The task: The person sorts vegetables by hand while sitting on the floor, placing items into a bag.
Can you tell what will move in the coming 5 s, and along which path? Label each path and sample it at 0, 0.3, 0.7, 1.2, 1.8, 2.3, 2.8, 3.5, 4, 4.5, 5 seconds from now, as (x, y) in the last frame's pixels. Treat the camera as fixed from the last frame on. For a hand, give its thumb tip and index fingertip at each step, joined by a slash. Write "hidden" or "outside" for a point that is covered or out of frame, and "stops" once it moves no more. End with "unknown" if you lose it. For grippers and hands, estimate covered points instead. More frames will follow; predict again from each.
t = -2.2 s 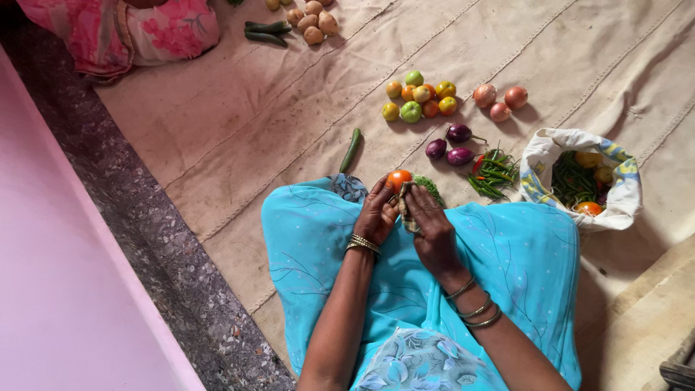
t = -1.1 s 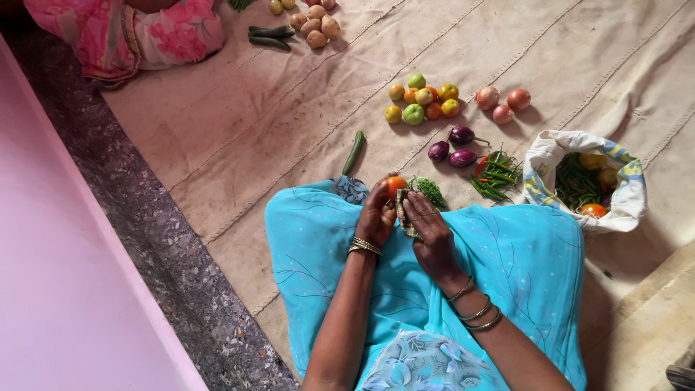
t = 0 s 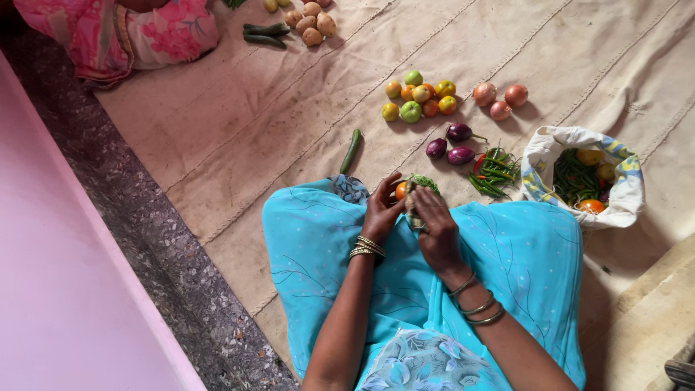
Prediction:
orange-red tomato: (403, 191) (404, 193) (406, 195) (408, 198) (408, 196) (393, 188) (394, 185) (404, 196) (400, 197) (406, 194) (384, 194)
checkered cloth: (414, 207) (416, 204) (411, 207) (427, 198) (423, 198) (402, 215) (399, 213) (419, 203) (419, 205) (428, 203) (413, 213)
left hand: (409, 197)/(400, 173) (411, 206)/(401, 170) (411, 212)/(412, 175) (404, 197)/(404, 177) (401, 197)/(409, 188) (383, 190)/(394, 185) (385, 188)/(398, 185) (403, 197)/(410, 183) (397, 193)/(407, 190) (402, 199)/(406, 184) (392, 194)/(386, 185)
right hand: (429, 222)/(413, 192) (432, 223)/(413, 190) (425, 225)/(411, 200) (434, 213)/(429, 185) (436, 218)/(427, 183) (421, 235)/(401, 202) (416, 237)/(400, 203) (434, 226)/(422, 190) (433, 231)/(423, 193) (433, 224)/(432, 191) (424, 225)/(415, 196)

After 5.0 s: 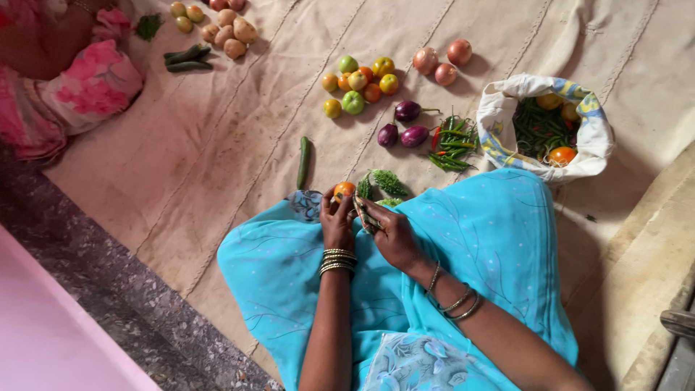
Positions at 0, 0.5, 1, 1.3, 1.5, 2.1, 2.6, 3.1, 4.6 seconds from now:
orange-red tomato: (344, 192) (365, 139) (379, 106) (362, 105) stops
checkered cloth: (365, 215) (439, 153) (435, 154) (436, 152) (433, 152) (431, 168) (417, 168) (411, 162) (396, 163)
left hand: (346, 195)/(339, 186) (378, 137)/(358, 130) (389, 103)/(374, 86) (380, 129)/(364, 108) (379, 167)/(368, 153) (433, 232)/(412, 240) (417, 236)/(405, 239) (491, 177)/(481, 159) (559, 123)/(558, 121)
right hand: (380, 224)/(362, 198) (447, 153)/(446, 138) (443, 158)/(443, 150) (443, 157)/(448, 150) (440, 157)/(446, 147) (436, 173)/(436, 159) (423, 169)/(419, 158) (417, 166)/(413, 160) (404, 165)/(398, 152)

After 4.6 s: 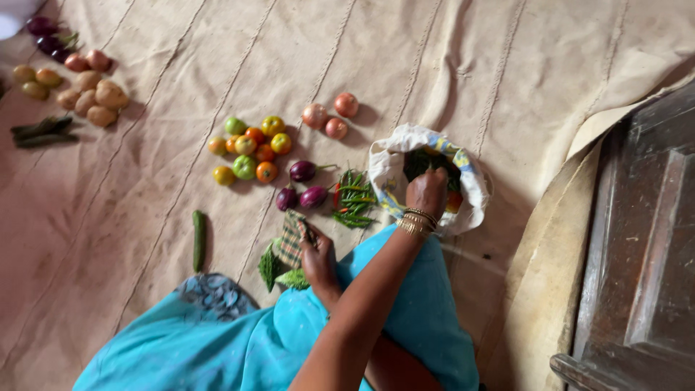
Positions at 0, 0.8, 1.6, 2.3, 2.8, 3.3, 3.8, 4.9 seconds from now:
checkered cloth: (292, 240) (305, 237) (217, 329) (220, 325) (214, 333) (216, 334) (219, 328) (239, 311)
left hand: (439, 184)/(439, 182) (243, 280)/(247, 265) (229, 288)/(234, 267) (243, 280)/(245, 262) (233, 288)/(233, 266) (237, 286)/(235, 266) (238, 290)/(240, 268) (240, 293)/(241, 269)
right hand: (299, 241)/(293, 227) (311, 241)/(313, 225) (253, 340)/(206, 323) (257, 332)/(208, 318) (249, 341)/(204, 326) (249, 340)/(203, 327) (255, 341)/(210, 324) (259, 316)/(231, 304)

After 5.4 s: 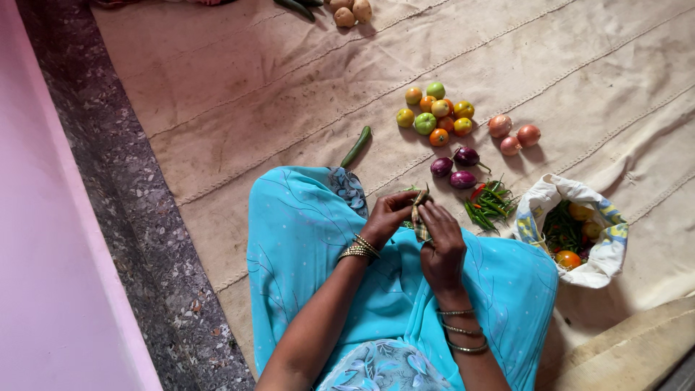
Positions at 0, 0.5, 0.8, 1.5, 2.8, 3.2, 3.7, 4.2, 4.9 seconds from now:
checkered cloth: (419, 216) (414, 220) (426, 211) (431, 217) (434, 219) (439, 218) (471, 226) (492, 230) (517, 234)
small orange-red chili: hidden hidden hidden (426, 212) hidden hidden hidden hidden (549, 216)
left hand: (417, 207)/(423, 193) (414, 202)/(420, 187) (421, 211)/(427, 196) (419, 208)/(426, 194) (424, 214)/(431, 207) (408, 211)/(411, 208) (481, 231)/(487, 226) (533, 241)/(545, 231) (555, 271)/(573, 252)
right hand: (434, 240)/(422, 205) (428, 242)/(414, 209) (438, 233)/(430, 197) (439, 233)/(433, 204) (442, 236)/(439, 204) (448, 242)/(448, 207) (471, 248)/(479, 215) (490, 254)/(501, 219) (519, 250)/(519, 223)

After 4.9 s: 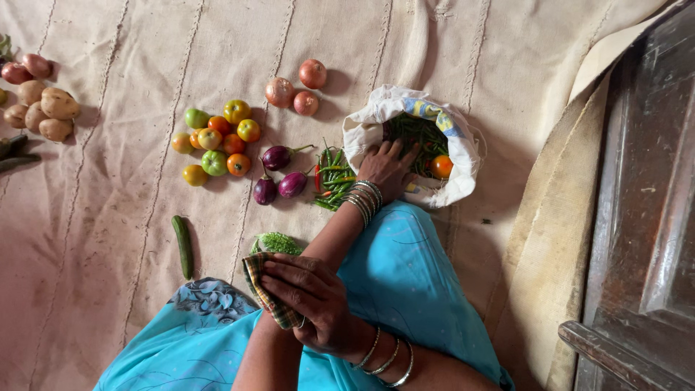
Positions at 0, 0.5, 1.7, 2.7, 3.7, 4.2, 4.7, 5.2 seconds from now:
checkered cloth: (269, 290) (274, 288) (288, 280) (287, 301) (220, 312) (216, 318) (220, 303) (235, 307)
green chili: hidden hidden hidden (392, 132) (242, 253) (247, 250) hidden hidden
left hand: (417, 177)/(417, 144) (382, 134)/(377, 128) (414, 157)/(412, 144) (390, 131)/(393, 120) (233, 253)/(232, 244) (238, 248)/(237, 241) (244, 248)/(245, 241) (249, 252)/(251, 245)
right hand: (285, 301)/(263, 276) (289, 302)/(268, 273) (295, 287)/(286, 260) (295, 303)/(281, 282) (258, 314)/(214, 311) (250, 317)/(204, 317) (253, 303)/(211, 299) (267, 312)/(223, 307)

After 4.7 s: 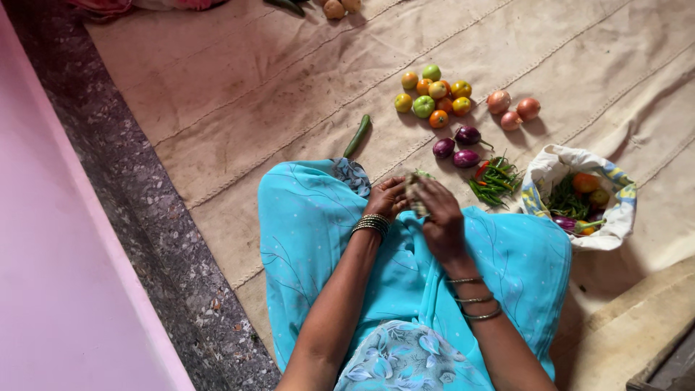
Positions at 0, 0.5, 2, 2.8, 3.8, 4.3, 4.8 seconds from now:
checkered cloth: (415, 195) (419, 207) (400, 215) (424, 217) (419, 199) stops
green chili: hidden hidden hidden (571, 188) (407, 178) (409, 180) hidden
left hand: (405, 183)/(407, 180) (410, 188)/(413, 186) (541, 210)/(540, 204) (566, 192)/(570, 184) (403, 170)/(407, 168) (405, 175)/(409, 171) (410, 178)/(416, 175)
right hand: (433, 215)/(418, 187) (433, 229)/(417, 199) (398, 234)/(398, 213) (422, 232)/(419, 208) (433, 214)/(418, 189) (435, 215)/(419, 190) (431, 211)/(423, 185)

